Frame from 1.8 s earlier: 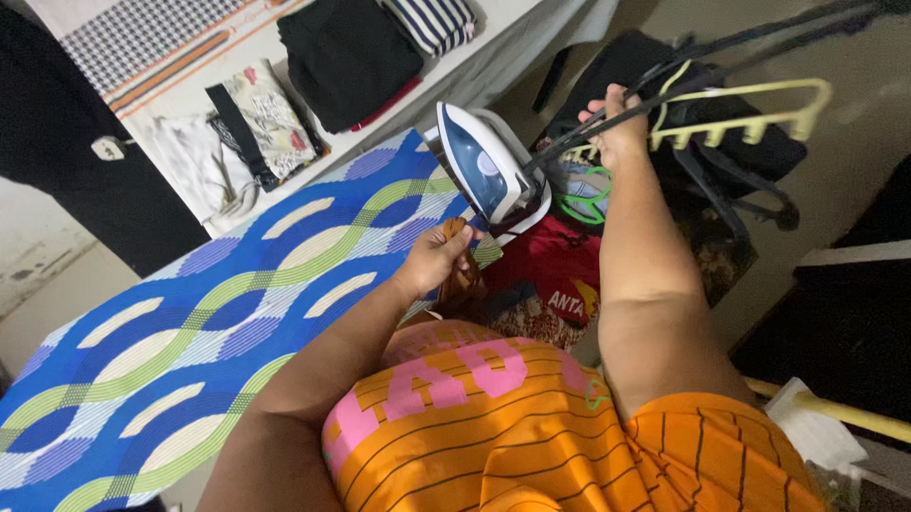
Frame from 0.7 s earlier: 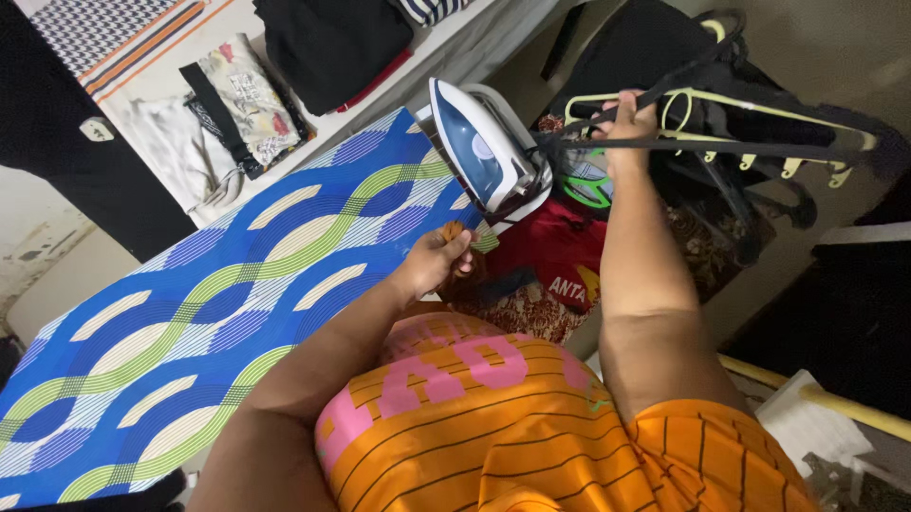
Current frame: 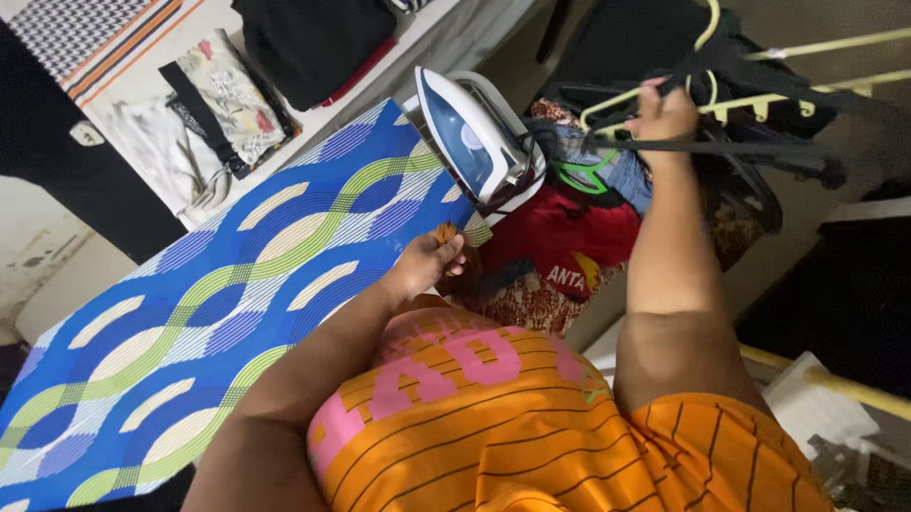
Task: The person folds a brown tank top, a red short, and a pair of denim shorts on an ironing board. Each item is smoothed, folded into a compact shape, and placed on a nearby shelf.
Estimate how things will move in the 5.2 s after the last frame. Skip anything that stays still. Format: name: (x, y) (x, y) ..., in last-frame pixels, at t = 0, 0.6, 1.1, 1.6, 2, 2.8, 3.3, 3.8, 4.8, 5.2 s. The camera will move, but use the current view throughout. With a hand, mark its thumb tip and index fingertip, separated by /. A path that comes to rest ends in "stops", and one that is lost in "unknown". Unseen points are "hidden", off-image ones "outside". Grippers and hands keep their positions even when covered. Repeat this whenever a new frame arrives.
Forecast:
brown tank top: (463, 265) (459, 261) (459, 264) (463, 262) (465, 259) (455, 245) (457, 248) (461, 248) (477, 264) (461, 267)
bunch of black and pale yellow hangers: (740, 102) (712, 94) (701, 102) (670, 107) (662, 99) (710, 136) (706, 127) (724, 147) (705, 147) (708, 137)
left hand: (460, 238)/(465, 248) (460, 240)/(468, 250) (460, 235)/(467, 244) (463, 236)/(472, 244) (466, 235)/(475, 242) (468, 230)/(477, 238) (466, 230)/(474, 237) (474, 231)/(486, 241) (508, 204)/(526, 214) (485, 190)/(508, 205)
right hand: (647, 89)/(642, 96) (608, 94)/(612, 102) (755, 54)/(748, 40) (686, 110)/(728, 94) (685, 117)/(723, 102) (740, 180)/(777, 163) (702, 94)/(749, 53) (541, 86)/(552, 81) (654, 156)/(640, 150) (587, 174)/(590, 177)

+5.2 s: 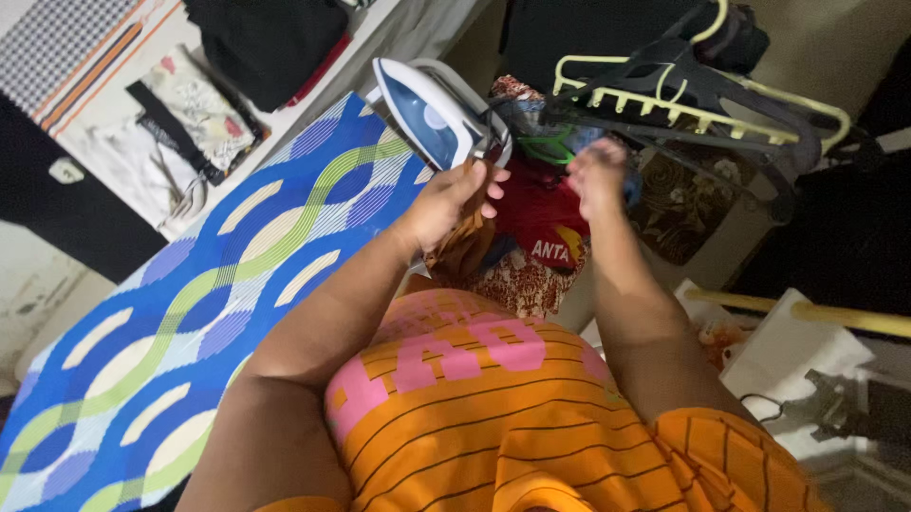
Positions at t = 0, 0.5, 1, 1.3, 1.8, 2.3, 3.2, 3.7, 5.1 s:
brown tank top: (461, 245) (419, 249) (267, 309) (234, 332) (268, 370) (213, 381) (199, 435) (182, 377) (296, 328)
left hand: (478, 164)/(502, 180) (216, 229)/(266, 218) (165, 412)/(139, 411) (230, 403)/(227, 396) (283, 373)/(296, 364) (79, 430)/(40, 358) outside outside (236, 350)/(216, 348)
right hand: (580, 150)/(583, 153) (508, 220)/(491, 209) (309, 308)/(298, 264) (279, 327)/(288, 309) (277, 305)/(274, 278) (351, 304)/(322, 263) (448, 300)/(422, 278) (348, 113)/(346, 112) (305, 301)/(303, 274)

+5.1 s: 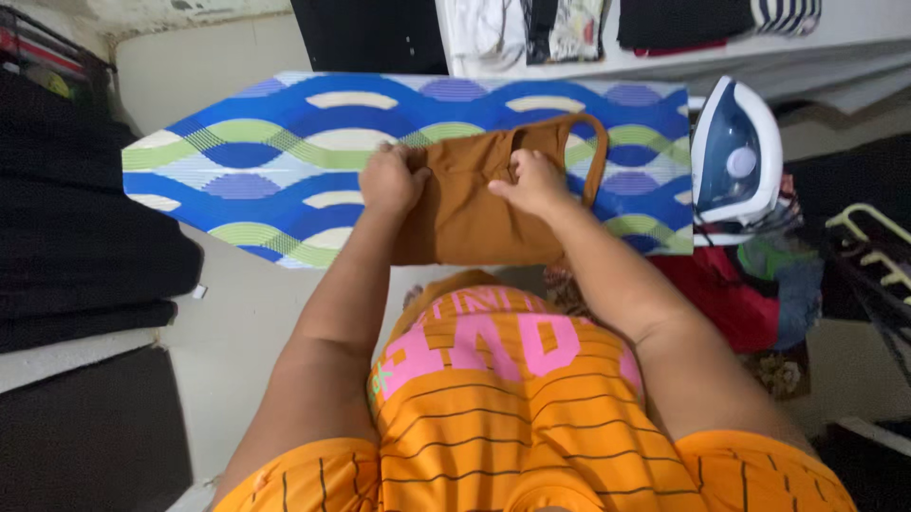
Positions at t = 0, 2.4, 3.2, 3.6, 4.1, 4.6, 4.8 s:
brown tank top: (477, 199) (763, 121) (567, 117) (490, 199) (493, 190) stops
left hand: (428, 175)/(410, 158) (594, 215)/(608, 140) (283, 147)/(275, 138) (349, 286)/(351, 279) (381, 221)/(357, 208) (382, 207)/(361, 206) (391, 195)/(370, 196)
right hand: (497, 185)/(512, 164) outside (852, 159)/(854, 151) (617, 267)/(623, 255) (604, 213)/(631, 192) (611, 202)/(626, 196) (603, 180)/(610, 179)

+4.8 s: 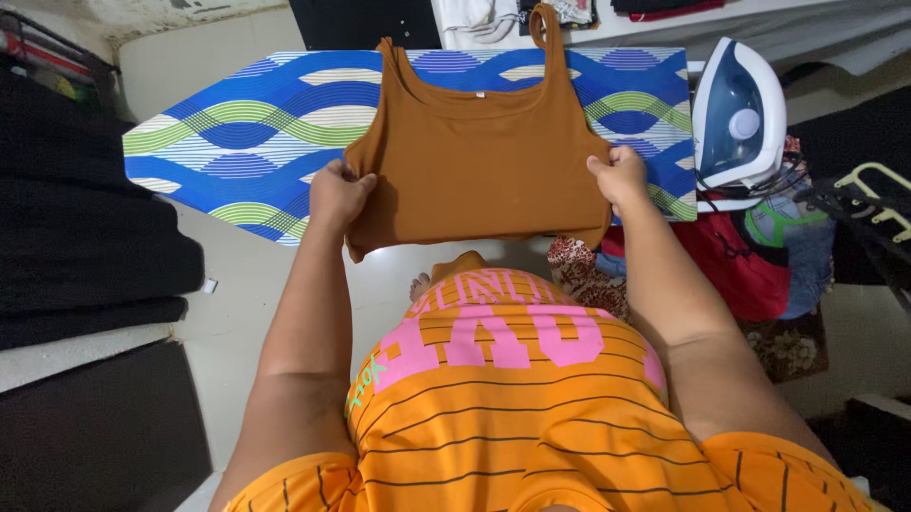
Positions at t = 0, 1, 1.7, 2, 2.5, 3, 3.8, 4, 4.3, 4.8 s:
brown tank top: (478, 168) (423, 167) (415, 172) (417, 181) (406, 184) (398, 194) (429, 191) (464, 121) (449, 168) (453, 164)
left hand: (371, 180)/(351, 181) (358, 183)/(346, 176) (354, 179)/(341, 180) (360, 190)/(342, 188) (361, 192)/(342, 183) (369, 219)/(351, 215) (344, 160)/(313, 135) (329, 150)/(321, 127) (385, 249)/(375, 232) (375, 119)/(365, 109)
right hand: (589, 160)/(598, 159) (392, 210)/(387, 159) (433, 273)/(426, 261) (469, 176)/(493, 135) (374, 181)/(333, 149) (397, 149)/(386, 133) (579, 219)/(580, 195) (630, 152)/(624, 122) (591, 217)/(588, 184) (523, 139)/(533, 105)

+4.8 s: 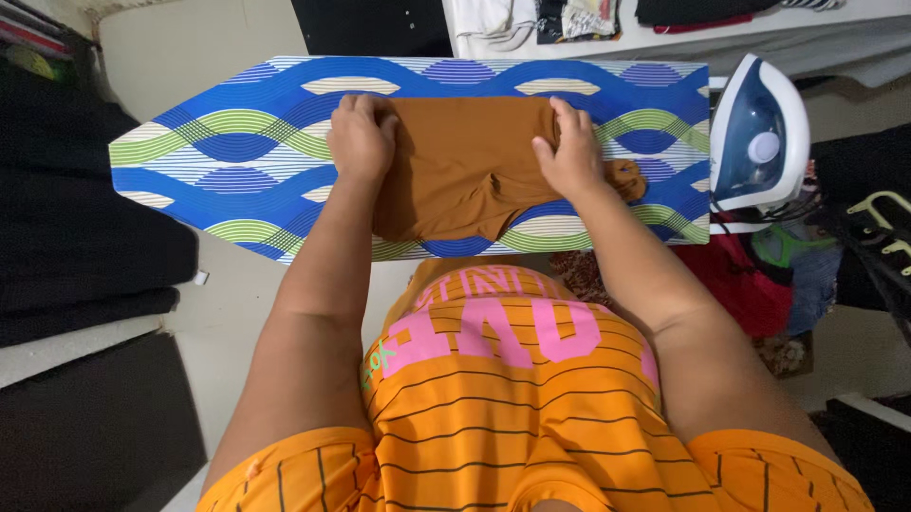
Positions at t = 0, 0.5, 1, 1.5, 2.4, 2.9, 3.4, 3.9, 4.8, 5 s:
brown tank top: (467, 165) (472, 161) (466, 162) (467, 163) (466, 148) (470, 144) (468, 145) (465, 141) (449, 141) (465, 139)
left hand: (389, 117)/(379, 107) (387, 98)/(375, 92) (389, 236)/(392, 226) (392, 237)/(394, 220) (390, 138)/(379, 149) (388, 158)/(372, 148) (546, 186)/(546, 137) (551, 192)/(547, 135) (461, 181)/(439, 138) (469, 170)/(459, 125)
right hand: (539, 141)/(551, 107) (496, 221)/(501, 206) (501, 234)/(505, 221) (508, 240)/(498, 227) (503, 138)/(509, 101) (515, 135)/(523, 96) (623, 177)/(623, 153) (601, 185)/(609, 165) (484, 130)/(476, 110) (497, 145)/(488, 119)

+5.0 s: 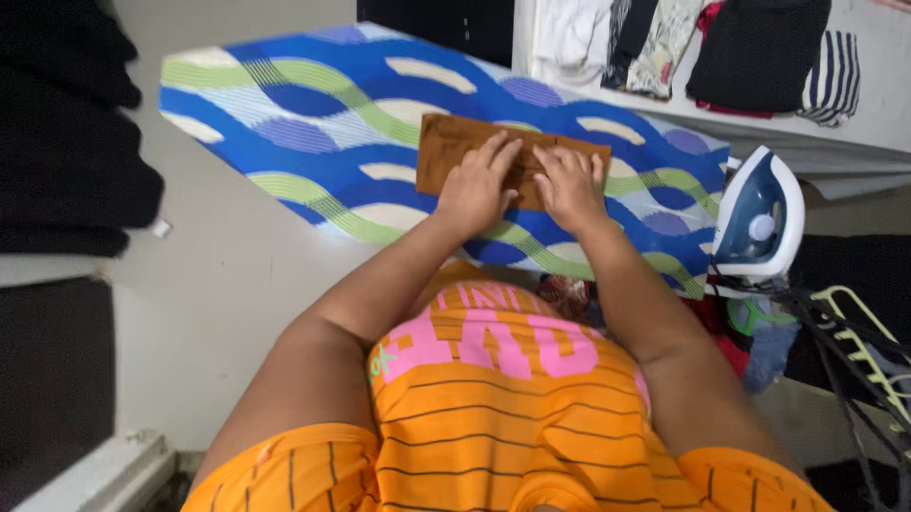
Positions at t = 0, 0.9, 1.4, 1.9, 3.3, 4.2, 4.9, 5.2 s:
brown tank top: (512, 164) (516, 177) (555, 174) (554, 174) (531, 161) (520, 171) (543, 198) (572, 233)
left hand: (510, 193)/(515, 149) (460, 178)/(437, 159) (552, 179)/(532, 157) (539, 172)/(533, 172) (513, 171)/(514, 174) (570, 185)/(568, 178) (528, 246)/(541, 199) (569, 208)/(567, 189)
right hand: (538, 178)/(537, 152) (502, 230)/(507, 171) (573, 192)/(588, 165) (561, 197)/(605, 157) (532, 218)/(522, 210) (521, 250)/(503, 199) (526, 222)/(518, 199) (590, 206)/(585, 199)

